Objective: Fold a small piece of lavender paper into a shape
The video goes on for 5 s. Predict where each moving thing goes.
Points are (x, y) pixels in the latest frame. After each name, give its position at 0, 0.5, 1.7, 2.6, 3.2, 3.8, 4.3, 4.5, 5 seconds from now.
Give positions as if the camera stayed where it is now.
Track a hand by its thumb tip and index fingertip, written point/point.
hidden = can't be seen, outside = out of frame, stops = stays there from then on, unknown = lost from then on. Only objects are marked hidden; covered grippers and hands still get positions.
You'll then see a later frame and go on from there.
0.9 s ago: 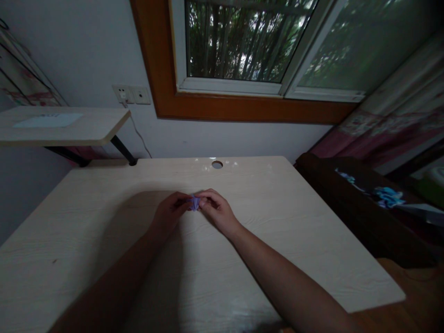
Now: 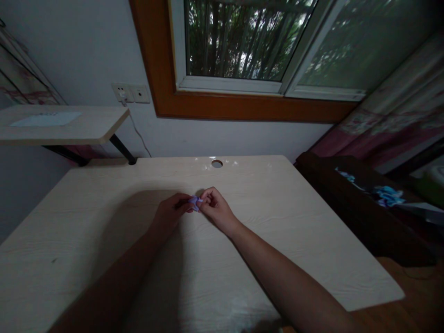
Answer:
right hand: (197, 203)/(202, 199) (194, 207)/(196, 201) (197, 205)/(197, 202) (199, 204)/(198, 203) (200, 204)/(196, 202) (200, 208)/(195, 207) (200, 207)/(195, 205) stops

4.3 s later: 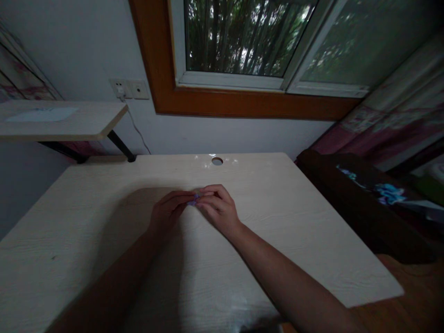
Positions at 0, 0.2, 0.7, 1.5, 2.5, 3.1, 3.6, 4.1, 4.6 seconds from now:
small folded lavender paper: (195, 199) (194, 199) (195, 201) (195, 204) (195, 207) stops

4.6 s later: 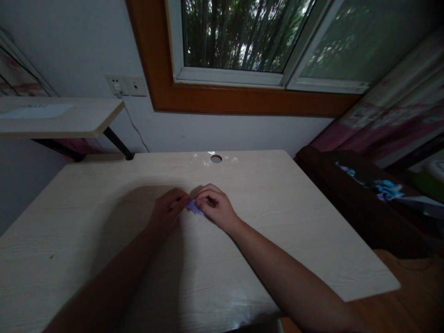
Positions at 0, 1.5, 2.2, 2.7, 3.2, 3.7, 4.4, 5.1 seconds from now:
small folded lavender paper: (194, 207) (197, 199) (196, 197) (199, 196) (197, 203) (196, 203) (196, 200) (193, 199)
left hand: (188, 199)/(190, 202) (192, 200)/(191, 197) (193, 199)/(190, 194) (193, 201)/(192, 193) (192, 199)/(192, 192) (194, 203)/(194, 195) (194, 201)/(191, 198) (192, 199)/(187, 194)
right hand: (197, 202)/(196, 203) (197, 198)/(197, 192) (203, 191)/(207, 184) (204, 189)/(208, 184) (200, 193)/(204, 186) (200, 193)/(203, 189) (199, 195)/(198, 196) (201, 193)/(200, 193)

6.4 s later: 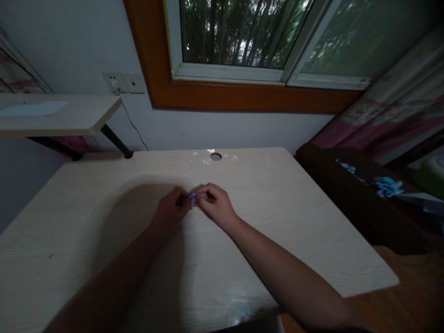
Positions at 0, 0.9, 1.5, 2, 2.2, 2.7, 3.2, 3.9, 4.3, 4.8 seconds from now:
left hand: (193, 200)/(188, 199) (190, 202)/(185, 199) (190, 205)/(188, 198) (190, 203)/(193, 194) (190, 203)/(193, 195) (188, 200)/(186, 192) (189, 198)/(186, 191) (189, 198)/(189, 190) (188, 198)/(190, 191) (188, 197)/(192, 195)

